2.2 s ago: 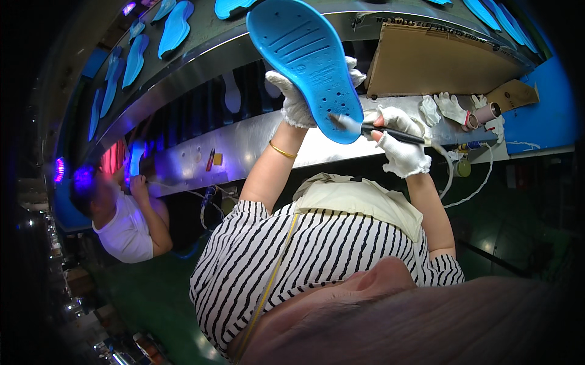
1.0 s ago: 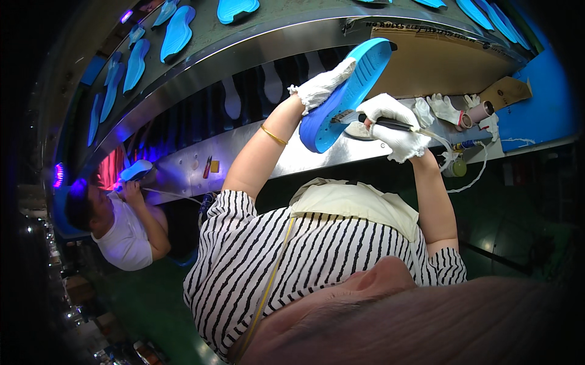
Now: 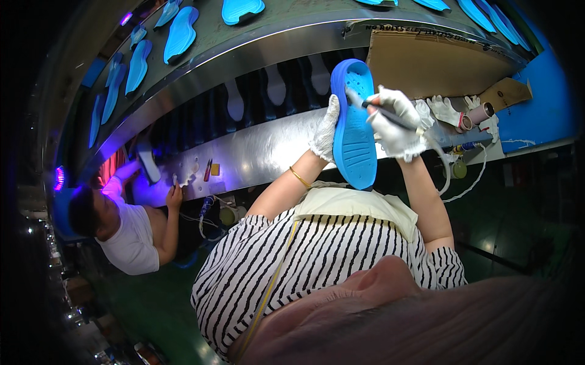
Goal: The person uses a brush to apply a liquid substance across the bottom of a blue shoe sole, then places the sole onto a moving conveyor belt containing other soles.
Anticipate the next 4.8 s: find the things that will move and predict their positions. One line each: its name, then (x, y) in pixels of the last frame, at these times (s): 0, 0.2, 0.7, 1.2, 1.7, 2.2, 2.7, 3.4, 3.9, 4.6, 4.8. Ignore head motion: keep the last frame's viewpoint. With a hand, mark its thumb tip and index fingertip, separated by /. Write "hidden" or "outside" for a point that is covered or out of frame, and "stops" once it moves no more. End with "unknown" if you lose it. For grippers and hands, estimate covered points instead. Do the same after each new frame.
brush with black handle and hose: (378, 111) (382, 114) (363, 150) (376, 133) (365, 145) (372, 144) (370, 145) (391, 141) (440, 94) (425, 108) (410, 128)
blue shoe sole: (354, 123) (352, 119) (338, 106) (350, 95) (329, 77) (341, 74) (362, 84) (370, 116) (372, 111) (364, 100) (358, 98)
left hand: (330, 95)/(364, 99) (322, 92)/(360, 95) (301, 83)/(347, 79) (310, 91)/(363, 86) (289, 82)/(346, 66) (293, 68)/(353, 61) (324, 60)/(363, 73) (361, 82)/(373, 99) (343, 83)/(376, 100) (334, 87)/(361, 90) (326, 89)/(351, 90)
right hand: (371, 111)/(375, 102) (375, 116)/(380, 103) (358, 152)/(358, 140) (370, 137)/(373, 131) (360, 151)/(361, 143) (368, 150)/(369, 143) (365, 151)/(365, 145) (385, 149)/(382, 142) (435, 94)/(439, 90) (419, 119)/(419, 110) (408, 134)/(407, 129)

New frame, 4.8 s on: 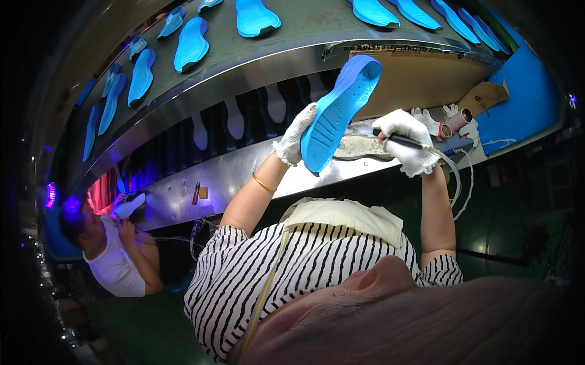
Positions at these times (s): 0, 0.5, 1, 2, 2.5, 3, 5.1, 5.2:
brush with black handle and hose: (389, 136) (396, 117) (388, 131) (370, 129) (361, 109) (340, 151) (348, 157) (348, 158)
blue shoe sole: (340, 111) (323, 51) (300, 3) stops
blue shoe sole: (256, 16) (256, 16) (256, 16) (281, 158) (330, 146) (322, 146) (333, 112) (334, 113)
left hand: (311, 105)/(335, 106) (286, 30)/(341, 39) (310, 28)/(309, 22) (243, 72)/(287, 90) (288, 108)/(328, 99) (278, 106)/(330, 102) (327, 86)/(338, 95) (329, 86)/(339, 95)
right hand: (388, 142)/(387, 137) (389, 124)/(395, 116) (382, 135)/(385, 124) (364, 131)/(368, 119) (350, 111)/(354, 102) (335, 152)/(334, 142) (346, 162)/(345, 156) (345, 165)/(344, 159)

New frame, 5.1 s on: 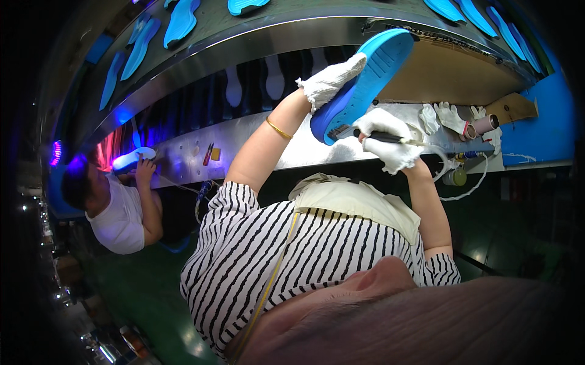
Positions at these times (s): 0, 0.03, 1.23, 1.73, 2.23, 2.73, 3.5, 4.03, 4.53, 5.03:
brush with black handle and hose: (371, 136) (371, 137) (398, 116) (400, 113) (371, 142) (395, 124) (373, 140) (376, 145) (371, 140) (380, 133)
blue shoe sole: (362, 88) (363, 88) (333, 110) (361, 115) (349, 100) (356, 94) (354, 63) (361, 64) (377, 86) (383, 115)
left hand: (361, 60)/(369, 71) (363, 61)/(370, 72) (315, 78)/(348, 89) (333, 83)/(371, 89) (314, 72)/(358, 77) (308, 70)/(368, 76) (308, 68)/(362, 62) (309, 55)/(365, 55) (337, 55)/(373, 70) (365, 76)/(379, 91)
right hand: (369, 141)/(369, 135) (367, 143)/(367, 137) (393, 116)/(399, 107) (389, 116)/(393, 105) (365, 144)/(366, 133) (385, 125)/(386, 119) (365, 144)/(368, 136) (371, 151)/(371, 144) (367, 147)/(368, 140) (373, 144)/(373, 137)

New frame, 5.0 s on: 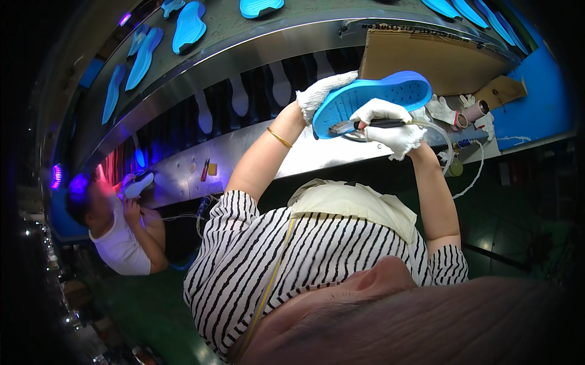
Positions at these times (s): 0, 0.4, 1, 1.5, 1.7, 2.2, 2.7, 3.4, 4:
brush with black handle and hose: (371, 123) (374, 119) (407, 102) (412, 71) (374, 106) (404, 100) (421, 116) (397, 112) (384, 105)
blue shoe sole: (370, 100) (372, 97) (365, 83) (364, 83) (350, 75) (361, 58) outside stops
blue shoe sole: (261, 5) (261, 5) (261, 5) (261, 5) (261, 5) (261, 5) (261, 5) (233, 27) (326, 130)
left hand: (351, 72)/(367, 86) (348, 73)/(368, 88) (331, 67)/(365, 76) (324, 72)/(366, 84) (315, 68)/(357, 76) (325, 50)/(364, 57) (340, 4)/(353, 11) (121, 51)/(162, 36) (286, 81)/(342, 83)
right hand: (366, 134)/(366, 128) (372, 123)/(371, 116) (403, 111)/(402, 105) (404, 76)/(407, 70) (373, 106)/(375, 98) (396, 102)/(403, 95) (414, 115)/(422, 109) (392, 111)/(397, 103) (378, 105)/(383, 92)

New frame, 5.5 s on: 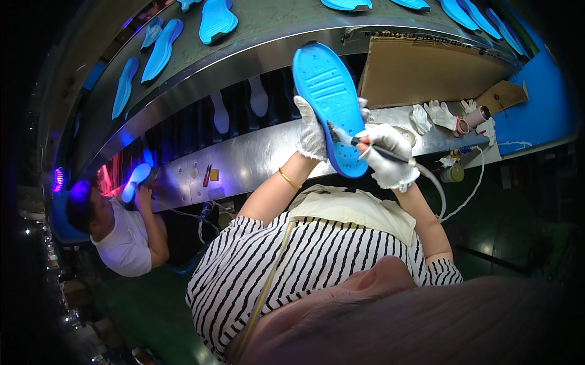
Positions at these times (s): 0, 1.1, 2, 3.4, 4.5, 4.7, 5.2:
brush with black handle and hose: (368, 146) (369, 147) (377, 143) (376, 141) (370, 155) (381, 142) (367, 156)
blue shoe sole: (331, 108) (349, 94) (338, 105) (348, 123) (356, 95) (348, 84) (343, 78)
left hand: (286, 98)/(352, 92) (328, 74)/(363, 67) (347, 67)/(353, 67) (316, 92)/(360, 94) (313, 93)/(363, 93) (302, 92)/(357, 84) (297, 85)/(351, 75)
right hand: (360, 148)/(364, 142) (366, 156)/(366, 152) (370, 147)/(370, 142) (369, 143)/(371, 134) (369, 154)/(370, 146) (372, 148)/(374, 142) (364, 160)/(366, 153)

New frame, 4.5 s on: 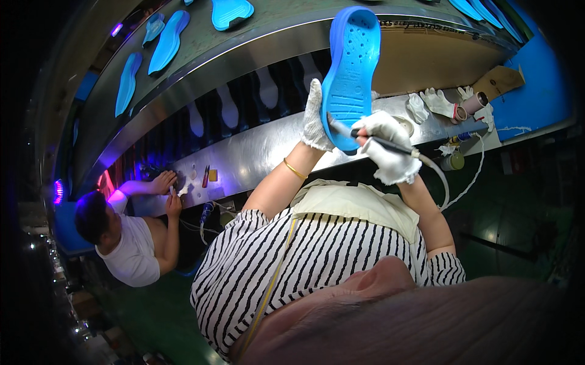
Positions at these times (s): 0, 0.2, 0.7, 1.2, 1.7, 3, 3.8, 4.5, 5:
brush with black handle and hose: (368, 138) (378, 125) (366, 139) (374, 143) (371, 134) (398, 113) (396, 86) (410, 104) (388, 105)
blue shoe sole: (351, 78) (343, 68) (337, 62) (350, 69) (370, 100) (359, 88) (355, 80) outside outside
left hand: (308, 80)/(359, 79) (297, 78)/(352, 70) (292, 72)/(346, 61) (309, 64)/(347, 67) (349, 73)/(364, 87) (328, 74)/(358, 81) (317, 72)/(359, 79) (327, 6)/(337, 10) (244, 21)/(242, 17)
right hand: (368, 138)/(368, 129) (370, 131)/(372, 125) (363, 144)/(364, 136) (369, 149)/(369, 139) (364, 145)/(362, 139) (396, 118)/(395, 114) (396, 84)/(393, 79) (403, 106)/(409, 98) (382, 107)/(388, 92)

